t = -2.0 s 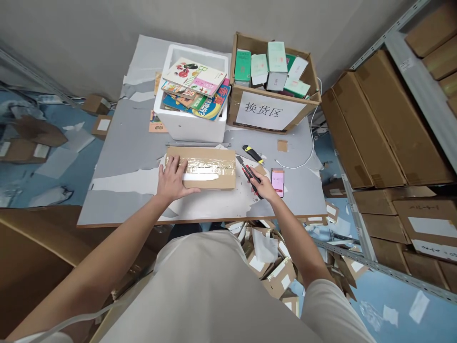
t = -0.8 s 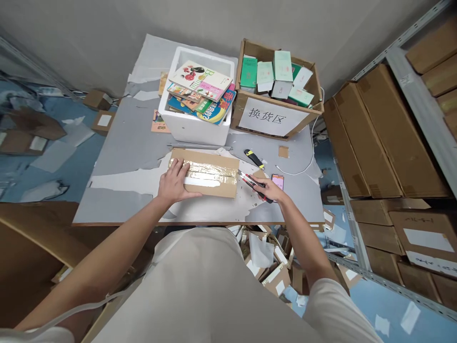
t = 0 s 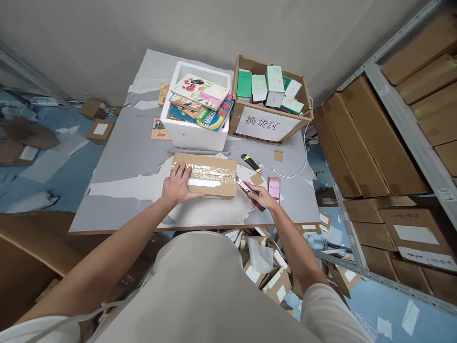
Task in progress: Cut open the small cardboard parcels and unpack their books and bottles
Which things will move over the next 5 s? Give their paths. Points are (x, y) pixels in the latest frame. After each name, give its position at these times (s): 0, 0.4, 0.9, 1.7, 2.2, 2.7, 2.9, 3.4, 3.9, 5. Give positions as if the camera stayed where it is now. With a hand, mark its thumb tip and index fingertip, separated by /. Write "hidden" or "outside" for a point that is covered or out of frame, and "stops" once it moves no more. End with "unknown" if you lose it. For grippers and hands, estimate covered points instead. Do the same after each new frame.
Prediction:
small taped cardboard parcel: (205, 175) (205, 175) (203, 177) (199, 177) (200, 177) (194, 177) stops
red and black utility knife: (250, 193) (248, 202) (258, 215) (232, 192) (216, 216) (238, 185) (240, 196) (238, 194) (242, 193) (228, 203)
left hand: (203, 194)/(191, 167) (203, 192)/(191, 166) (192, 173)/(185, 156) (176, 199)/(174, 192) (190, 158)/(188, 143) (171, 192)/(155, 188) (171, 190)/(149, 177) (190, 196)/(180, 162) (189, 200)/(180, 166) (169, 193)/(167, 184)
right hand: (249, 197)/(246, 184) (245, 202)/(245, 189) (254, 216)/(257, 210) (227, 192)/(228, 191) (209, 216)/(214, 213) (234, 182)/(238, 180) (236, 194)/(241, 185) (236, 193)/(239, 182) (238, 196)/(235, 185) (220, 203)/(226, 200)

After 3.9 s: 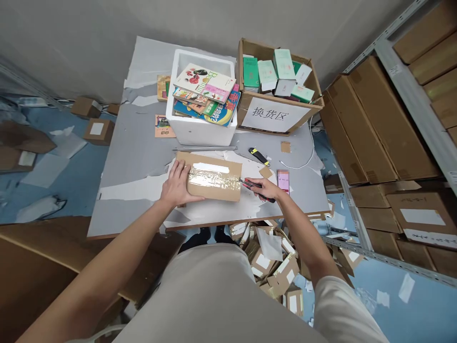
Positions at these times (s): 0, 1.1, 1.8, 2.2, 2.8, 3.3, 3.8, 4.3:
small taped cardboard parcel: (208, 177) (206, 175) (212, 174) (211, 175) (209, 163) stops
red and black utility knife: (256, 189) (243, 199) (251, 192) (252, 196) (242, 167) (201, 158) (186, 157) (246, 160)
left hand: (204, 199)/(191, 165) (184, 194)/(179, 184) (188, 191)/(188, 185) (186, 198)/(184, 195) (198, 186)/(193, 171) (199, 183)/(201, 170) stops
right hand: (252, 192)/(247, 180) (235, 200)/(239, 196) (244, 194)/(247, 188) (243, 198)/(248, 191) (236, 177)/(237, 160) (209, 163)/(192, 157) (192, 157)/(184, 157) (255, 162)/(240, 160)

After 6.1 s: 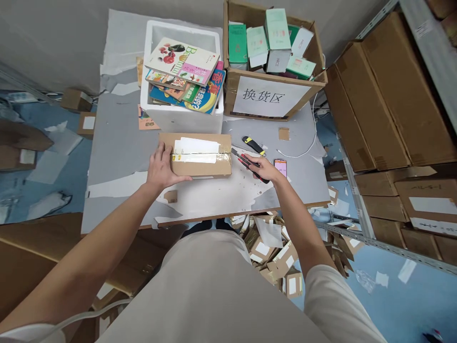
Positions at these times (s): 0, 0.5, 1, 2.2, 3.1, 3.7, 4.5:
small taped cardboard parcel: (196, 156) (195, 157) (195, 156) (199, 160) (194, 175) (197, 174) (189, 163)
red and black utility knife: (250, 165) (244, 167) (240, 175) (227, 190) (229, 210) (228, 204) (238, 176)
left hand: (193, 178)/(172, 145) (193, 177)/(171, 145) (192, 177)/(170, 145) (168, 141)/(170, 136) (172, 167)/(168, 155) (167, 146)/(170, 141) (185, 184)/(174, 153)
right hand: (248, 167)/(242, 155) (247, 169)/(239, 156) (244, 178)/(238, 164) (229, 183)/(235, 182) (229, 206)/(232, 200) (230, 199)/(233, 193) (238, 177)/(243, 161)

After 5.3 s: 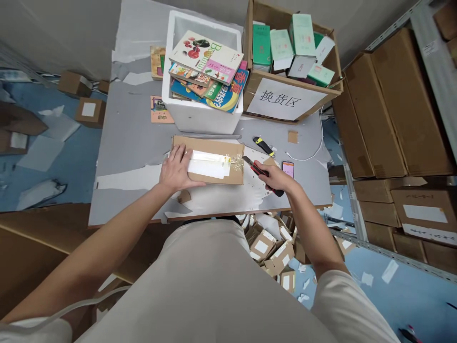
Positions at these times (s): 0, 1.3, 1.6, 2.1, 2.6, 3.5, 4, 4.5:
red and black utility knife: (261, 174) hidden (254, 180) (251, 190) stops
left hand: (205, 183)/(192, 149) (187, 178)/(184, 161) (192, 195)/(193, 177) (195, 195)/(194, 178) (191, 196)/(190, 177) (171, 186)/(177, 143) (171, 170)/(181, 150) (204, 183)/(197, 173)

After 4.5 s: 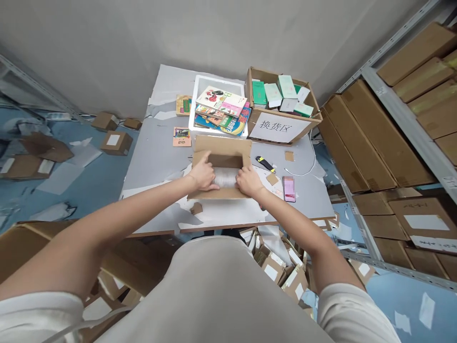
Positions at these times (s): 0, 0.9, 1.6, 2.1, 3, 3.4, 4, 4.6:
small taped cardboard parcel: (222, 174) (218, 175) (217, 170) (222, 170) (212, 167) stops
pink and cream paperback book: hidden hidden hidden (232, 149) (238, 176) (248, 184) (251, 178) (245, 188)
white foam wrapping sheet: (225, 178) (225, 178) (217, 177) (216, 150) (247, 179) (191, 175) (170, 184) (146, 194)
left hand: (218, 190)/(212, 184) (206, 199)/(191, 170) (208, 194)/(195, 169) (212, 185)/(197, 162) (227, 192)/(220, 180) (176, 188)/(178, 184) unknown
right hand: (235, 184)/(237, 182) (246, 180)/(245, 170) (203, 177)/(202, 179) (239, 153)/(237, 149) (280, 183)/(274, 175) (270, 177)/(265, 171) (281, 178)/(280, 171) (286, 171)/(278, 162)

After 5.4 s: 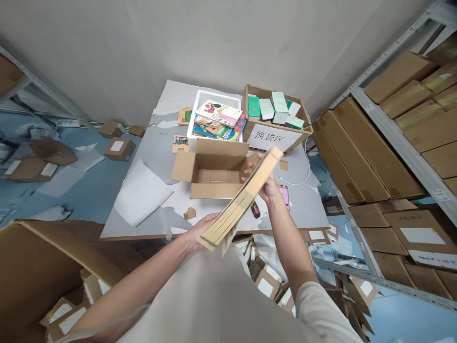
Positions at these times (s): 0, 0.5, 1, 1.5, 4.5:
pink and cream paperback book: (241, 201) (237, 193) (241, 193) (227, 184) (217, 107)
left hand: (217, 207)/(228, 214) (213, 212)/(215, 203) (212, 210)/(217, 200) (199, 203)/(216, 200) (196, 187)/(192, 179)
right hand: (260, 169)/(260, 159) (263, 166)/(264, 163) (274, 164)/(268, 162) (260, 162)/(257, 160) (249, 205)/(258, 195)

